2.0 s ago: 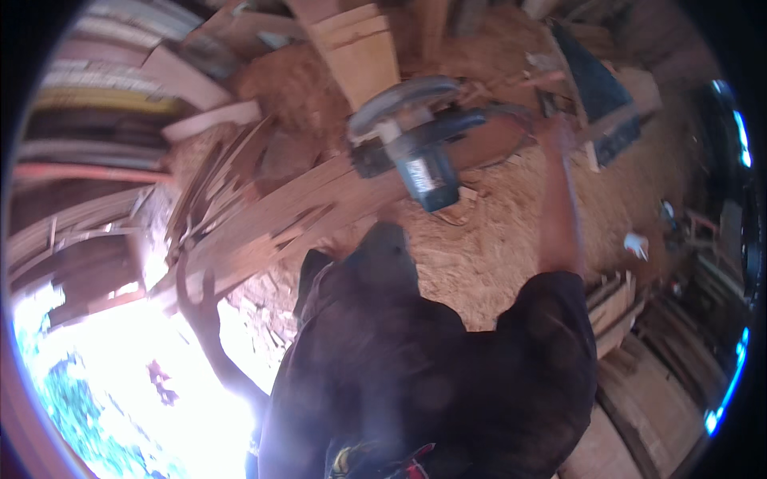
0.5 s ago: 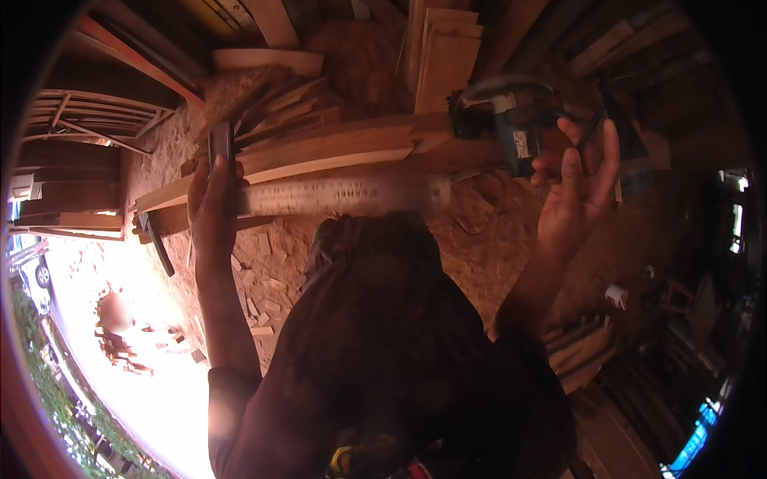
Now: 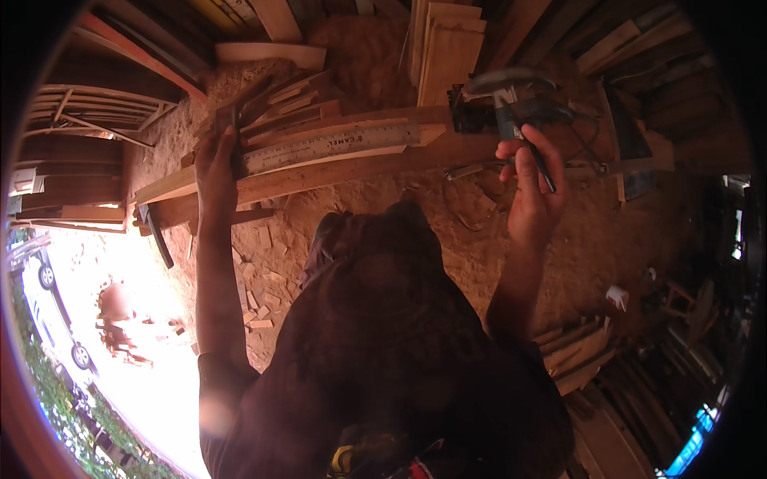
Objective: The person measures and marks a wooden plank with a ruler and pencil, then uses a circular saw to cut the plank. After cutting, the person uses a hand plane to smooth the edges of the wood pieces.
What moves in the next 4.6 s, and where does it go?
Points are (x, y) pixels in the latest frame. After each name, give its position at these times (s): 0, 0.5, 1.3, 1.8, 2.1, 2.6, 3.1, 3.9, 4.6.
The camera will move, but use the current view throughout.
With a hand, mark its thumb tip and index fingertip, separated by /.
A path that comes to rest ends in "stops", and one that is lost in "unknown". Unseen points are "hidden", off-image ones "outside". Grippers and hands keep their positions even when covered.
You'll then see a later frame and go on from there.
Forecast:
metal try square ruler: (318, 146) (321, 147) (322, 148) (322, 148) (323, 147) (293, 174) (180, 245) (146, 214) (149, 208)
black pencil: (536, 158) (504, 147) (462, 147) (461, 153) (462, 153) (514, 138) (295, 94) (158, 168) (150, 175)
left hand: (229, 130)/(238, 134) (237, 126)/(243, 129) (238, 125)/(242, 127) (238, 125)/(243, 129) (239, 125)/(244, 130) (202, 163)/(211, 166) (127, 247)/(139, 249) (107, 209)/(117, 214) (110, 201)/(119, 205)
right hand: (530, 150)/(527, 124) (488, 137)/(489, 123) (440, 137)/(437, 127) (440, 140)/(436, 130) (441, 142)/(438, 134) (492, 122)/(486, 111) (275, 109)/(274, 109) (153, 178)/(157, 180) (143, 190)/(147, 189)

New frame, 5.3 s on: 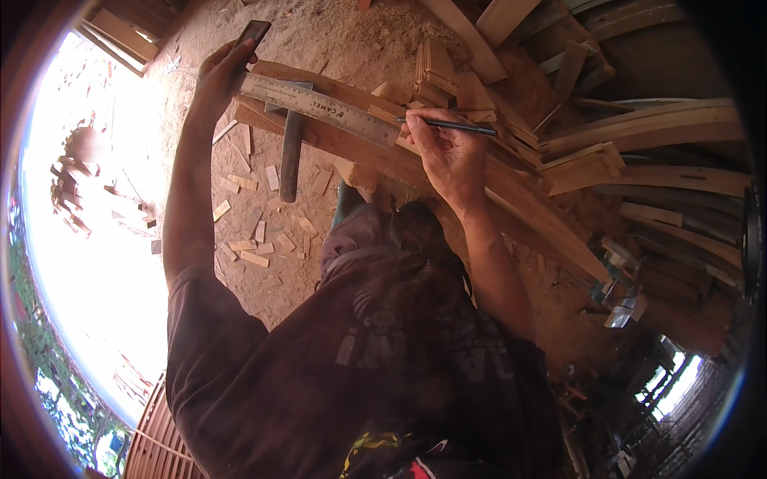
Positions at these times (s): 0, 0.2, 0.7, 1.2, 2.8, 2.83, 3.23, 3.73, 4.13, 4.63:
metal try square ruler: (309, 103) (308, 102) (291, 123) (357, 198) (614, 291) (611, 289) (609, 294) (613, 305) stops
black pencil: (448, 125) (447, 125) (459, 124) (446, 249) (596, 302) (594, 300) (590, 308) (601, 313) hidden hidden
teal circular saw: (621, 283) (621, 283) (621, 283) (621, 283) (621, 283) (621, 283) (621, 283) (621, 283) (608, 267) (595, 266)
left hand: (249, 42)/(253, 58) (248, 41)/(252, 57) (224, 64)/(231, 64) (347, 124)/(339, 98) (614, 284)/(613, 275) (617, 283)/(615, 274) (634, 289)/(633, 281) (633, 283)/(633, 275) (622, 263)/(633, 246) (610, 263)/(615, 250)
right hand: (410, 121)/(407, 115) (409, 122)/(407, 116) (425, 117)/(414, 109) (436, 247)/(442, 229) (598, 292)/(601, 295) (596, 291)/(600, 293) (593, 299)/(602, 296) (606, 306)/(608, 301) (610, 289)/(614, 279) (618, 288)/(622, 282)

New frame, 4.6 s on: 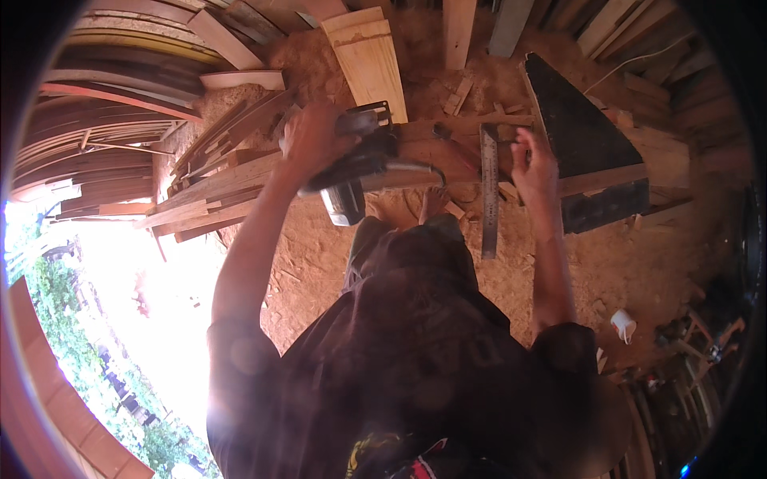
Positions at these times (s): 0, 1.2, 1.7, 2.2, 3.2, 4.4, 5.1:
teal circular saw: (348, 162) (340, 171) (335, 172) (351, 165) (352, 160) (339, 164) (338, 166)
left hand: (351, 138)/(343, 116) (359, 203)/(333, 178) (330, 198)/(329, 179) (333, 204)/(333, 186) (340, 212)/(335, 194) (344, 211)/(337, 189) (337, 209)/(333, 190)
right hand: (516, 146)/(519, 129) (294, 167)/(304, 160) (311, 152)/(322, 139) (344, 215)/(354, 211) (340, 208)/(350, 210) (329, 200)/(307, 139) (344, 208)/(311, 143)

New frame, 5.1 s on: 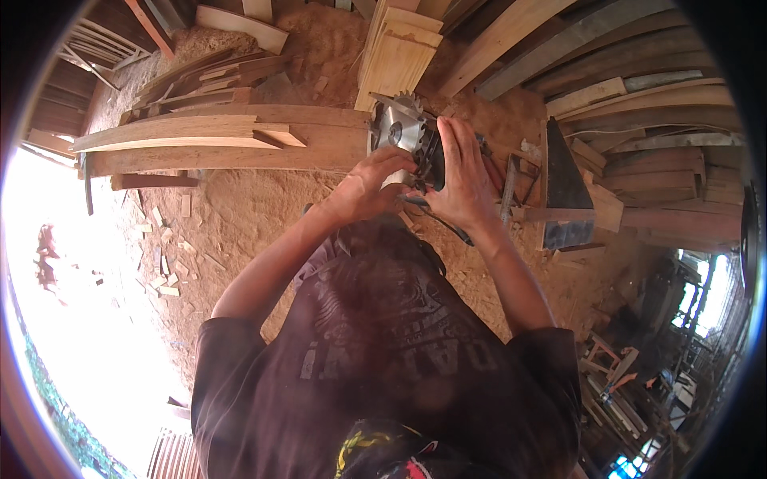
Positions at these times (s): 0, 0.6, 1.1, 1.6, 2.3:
metal try square ruler: (509, 188) (509, 188) (514, 187) (521, 188) (426, 41)
teal circular saw: (411, 146) (410, 149) (421, 155) stops
right hand: (414, 189)/(443, 117) (420, 188)/(438, 137) (504, 205)/(524, 197) (504, 213)/(507, 212) (406, 49)/(404, 47)

